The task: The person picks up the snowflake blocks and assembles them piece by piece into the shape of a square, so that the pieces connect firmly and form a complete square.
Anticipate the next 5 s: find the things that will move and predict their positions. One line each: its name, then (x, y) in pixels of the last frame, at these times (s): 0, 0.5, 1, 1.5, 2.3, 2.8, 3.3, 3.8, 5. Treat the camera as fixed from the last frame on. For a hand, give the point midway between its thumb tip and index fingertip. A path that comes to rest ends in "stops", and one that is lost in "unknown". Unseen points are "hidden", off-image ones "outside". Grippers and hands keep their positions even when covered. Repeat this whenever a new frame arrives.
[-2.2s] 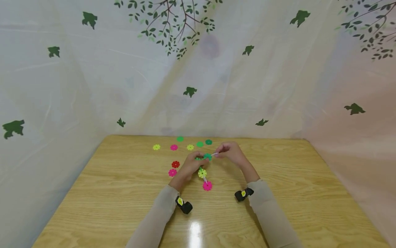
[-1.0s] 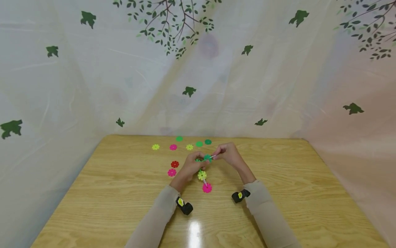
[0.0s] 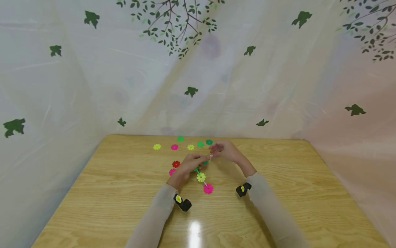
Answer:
teal snowflake block: (209, 142) (209, 142) (211, 144) (217, 151) (215, 150) (214, 151) (214, 151) (214, 151) (211, 155)
right hand: (212, 152) (209, 142) (211, 146) (217, 150) (216, 149) (215, 148) (215, 147) (215, 148) (212, 151)

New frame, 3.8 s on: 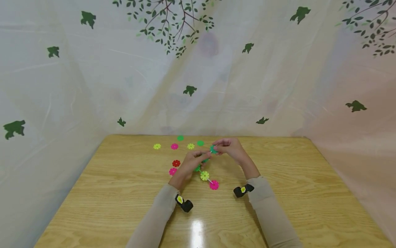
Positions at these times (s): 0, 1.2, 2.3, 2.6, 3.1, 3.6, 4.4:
multicolored snowflake block assembly: (203, 173) (205, 175) (204, 182) (205, 181) stops
white snowflake block: (209, 153) hidden (199, 168) stops
teal snowflake block: (213, 149) (210, 153) (198, 162) stops
green snowflake block: (200, 143) (200, 143) (199, 143) (200, 145) (211, 154) (210, 160) (206, 162)
left hand: (212, 154) (212, 156) (200, 165) (201, 165) (199, 163) (201, 163) (201, 165)
right hand: (214, 147) (211, 149) (199, 142) (201, 146) (212, 154) (210, 162) (209, 163)

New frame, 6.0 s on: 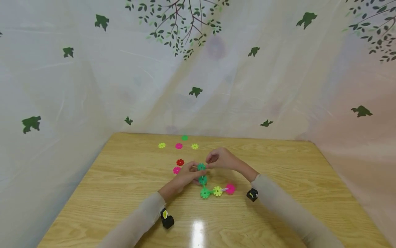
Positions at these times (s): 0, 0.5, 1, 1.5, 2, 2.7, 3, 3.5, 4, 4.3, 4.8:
multicolored snowflake block assembly: (209, 187) (208, 190) (207, 190) (207, 190) (207, 189) (207, 189) (207, 189) (207, 188) (206, 185) (206, 182) (205, 179)
teal snowflake block: (202, 167) (201, 170) (201, 171) (201, 171) (201, 170) (202, 169) (201, 169) (201, 168) (199, 165) (199, 162) (198, 159)
red snowflake block: (180, 163) (180, 163) (180, 162) (186, 162) (188, 160) (189, 159) (190, 157) (193, 154) (198, 152) (204, 151) (213, 156)
left hand: (205, 171) (205, 174) (204, 174) (205, 174) (205, 173) (205, 172) (205, 171) (204, 171) (204, 167) (204, 164) (205, 159)
right hand: (207, 165) (189, 154) (180, 161) (187, 162) (189, 161) (190, 160) (190, 159) (192, 157) (199, 151) (205, 151) (214, 156)

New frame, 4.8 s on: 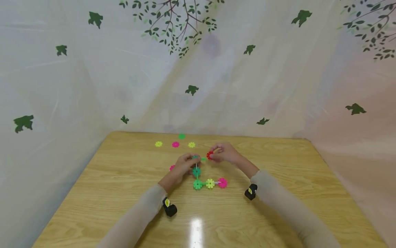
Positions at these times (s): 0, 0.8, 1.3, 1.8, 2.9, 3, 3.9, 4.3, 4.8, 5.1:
right hand: (211, 154) (211, 156) (210, 154) (211, 154) (210, 156) (210, 156) (208, 155) (206, 146) (194, 144) (191, 145)

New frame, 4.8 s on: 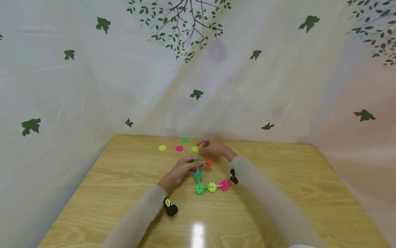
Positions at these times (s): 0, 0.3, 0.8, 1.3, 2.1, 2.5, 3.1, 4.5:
yellow snowflake block: (195, 149) (195, 149) (199, 151) (204, 152) (213, 157) stops
right hand: (198, 148) (195, 149) (199, 152) (203, 153) (215, 157) stops

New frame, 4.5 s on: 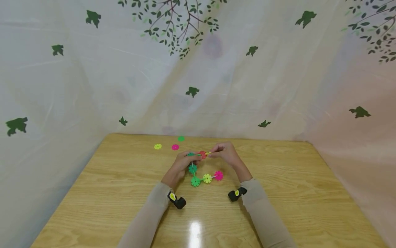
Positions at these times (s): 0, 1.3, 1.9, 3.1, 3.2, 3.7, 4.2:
multicolored snowflake block assembly: (199, 172) (199, 173) (191, 179) stops
white snowflake block: (192, 163) (191, 165) (184, 170) stops
teal snowflake block: (191, 155) (190, 156) (183, 160) stops
green snowflake block: (197, 154) hidden (189, 160) stops
red snowflake block: (203, 155) (202, 156) (195, 160) (197, 163) (196, 163) (196, 164) (198, 161)
yellow snowflake block: (208, 153) (207, 154) (200, 158) (203, 163) stops
green snowflake block: (181, 138) (181, 138) (181, 138) (182, 140) (184, 141) (193, 147) (204, 153)
left hand: (202, 156) (202, 156) (195, 162) (197, 166) (197, 166) (197, 166) (199, 163)
right hand: (210, 154) (208, 154) (200, 152) (182, 141) (183, 142) (192, 148) (204, 153)

